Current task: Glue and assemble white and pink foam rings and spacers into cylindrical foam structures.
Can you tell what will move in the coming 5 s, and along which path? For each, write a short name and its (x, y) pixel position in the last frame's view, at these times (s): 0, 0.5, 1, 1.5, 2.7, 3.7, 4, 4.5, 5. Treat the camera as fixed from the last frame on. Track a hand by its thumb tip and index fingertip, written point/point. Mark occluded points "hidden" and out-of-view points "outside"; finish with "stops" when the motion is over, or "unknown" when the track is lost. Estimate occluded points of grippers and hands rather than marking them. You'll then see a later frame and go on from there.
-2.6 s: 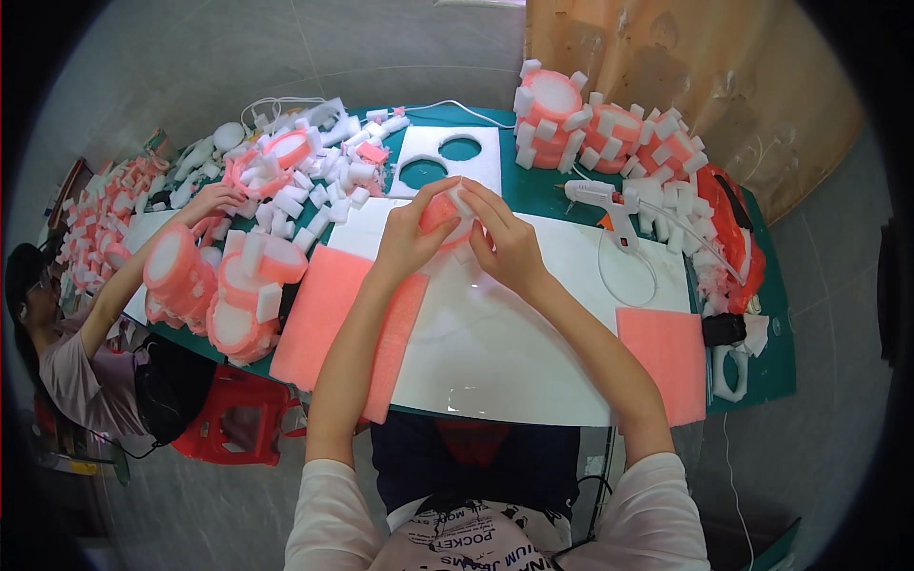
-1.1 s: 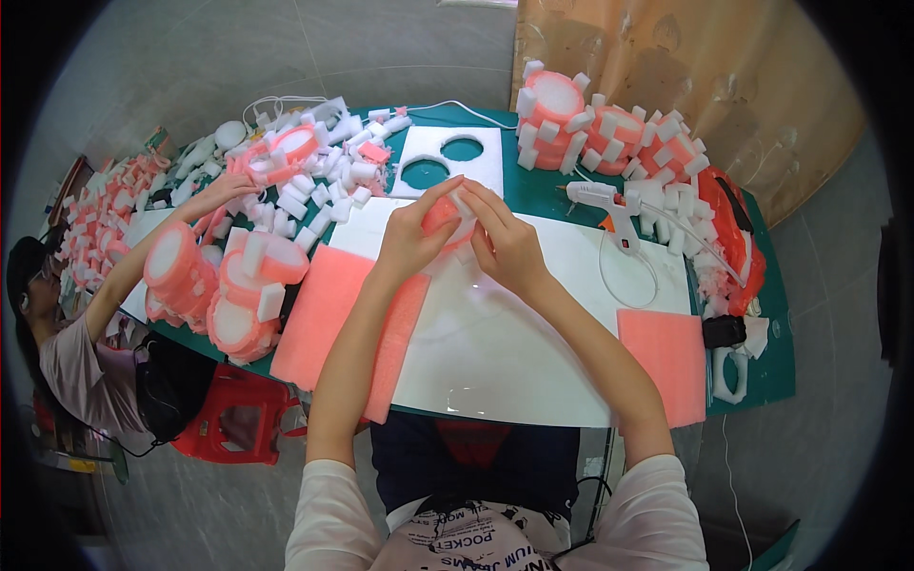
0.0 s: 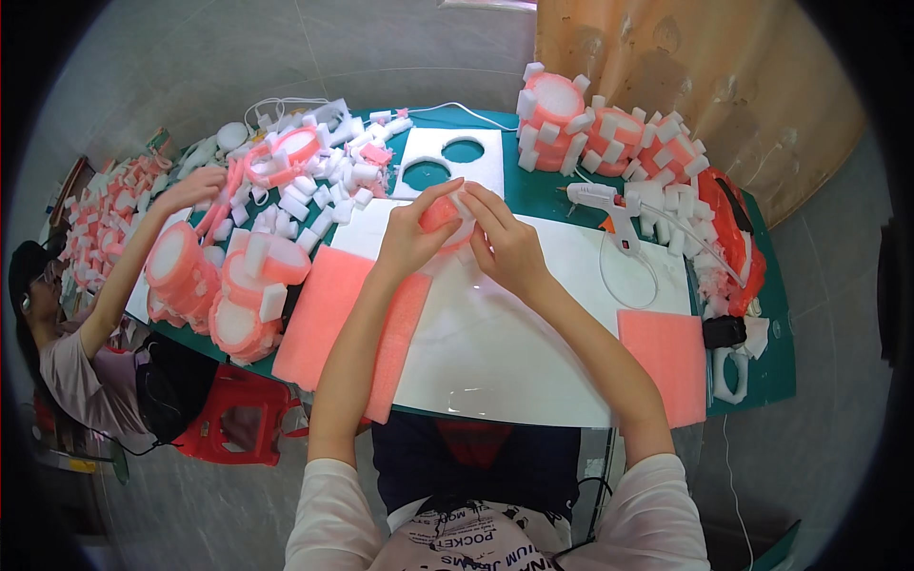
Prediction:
pink foam ring with white centre and spacers: (447, 220) (446, 220) (448, 218) (461, 213) stops
white hot glue gun: (607, 204) (607, 204) (607, 204) (607, 204) (605, 199) (540, 182) (534, 188) stops
left hand: (456, 224)/(458, 179) (457, 223)/(457, 180) (456, 226)/(458, 183) (459, 222)/(457, 176) (454, 238)/(439, 173) (446, 214)/(441, 181) (449, 217)/(442, 184) (450, 218)/(443, 183) (447, 212)/(435, 181)
right hand: (480, 231)/(464, 196) (481, 228)/(464, 196) (482, 225)/(466, 195) (622, 182)/(626, 185) (602, 228)/(605, 218) (541, 219)/(542, 206) stops

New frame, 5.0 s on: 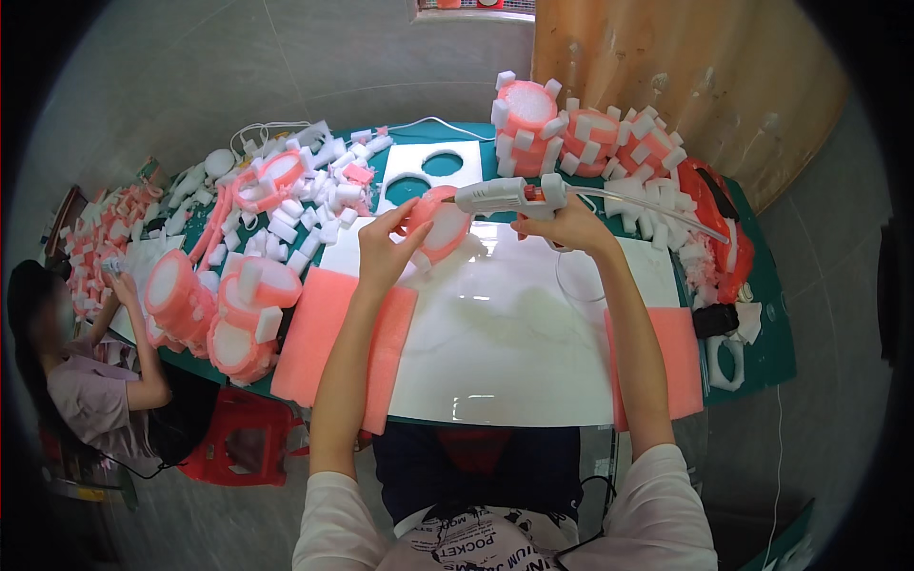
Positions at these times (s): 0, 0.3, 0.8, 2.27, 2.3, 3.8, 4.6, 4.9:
white hot glue gun: (514, 198) (532, 196) (578, 194) stops
pair of pink foam rings with white blocks: (261, 283) (261, 283) (261, 283) (261, 283) (261, 283) (283, 167) (384, 183) (384, 183)
left hand: (429, 226)/(416, 197) (415, 217)/(401, 195) (408, 212)/(394, 191) (426, 216)/(411, 196) (426, 216)/(411, 196) (440, 215)/(420, 193) (446, 217)/(431, 192) (452, 219)/(437, 192)
right hand: (517, 232)/(518, 217) (535, 227)/(538, 213) (568, 215)/(578, 205) (573, 232)/(590, 227) (566, 231)/(580, 224) (291, 188)/(282, 156) (308, 235)/(305, 234) (307, 244)/(296, 236)

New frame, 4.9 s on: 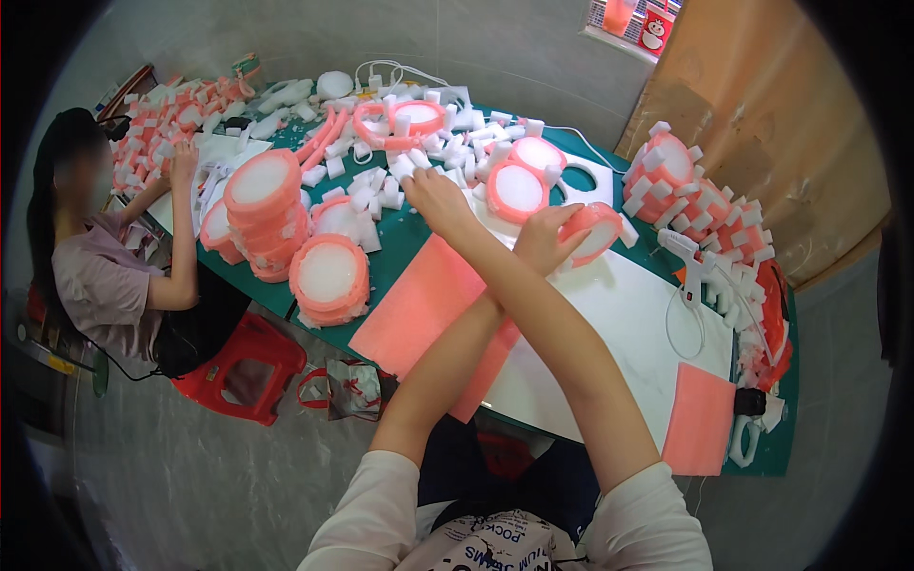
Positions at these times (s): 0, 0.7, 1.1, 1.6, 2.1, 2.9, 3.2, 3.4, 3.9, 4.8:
pink foam ring with white centre and spacers: (590, 234) (578, 233) (569, 237) (568, 238) (568, 238) (566, 238) (568, 239) (567, 239) (568, 242) (572, 249)
small white foam spacer block: (404, 170) (628, 207) (619, 218) (616, 220) (610, 217) (601, 218) (604, 218) (600, 218) (612, 230) (617, 227)
left hand: (588, 235)/(581, 205) (577, 240)/(569, 212) (565, 235)/(556, 214) (567, 237)/(559, 214) (574, 237)/(575, 199) (559, 235)/(565, 195) (563, 235)/(564, 194) (564, 236)/(569, 194) (566, 243)/(577, 203) (566, 243)/(573, 203)
right hand: (420, 201)/(412, 189) (610, 215)/(617, 201) (595, 227)/(598, 209) (591, 233)/(590, 213) (586, 228)/(586, 213) (581, 232)/(574, 211) (584, 227)/(576, 212) (581, 229)/(574, 210) (588, 240)/(584, 221) (597, 230)/(583, 217)

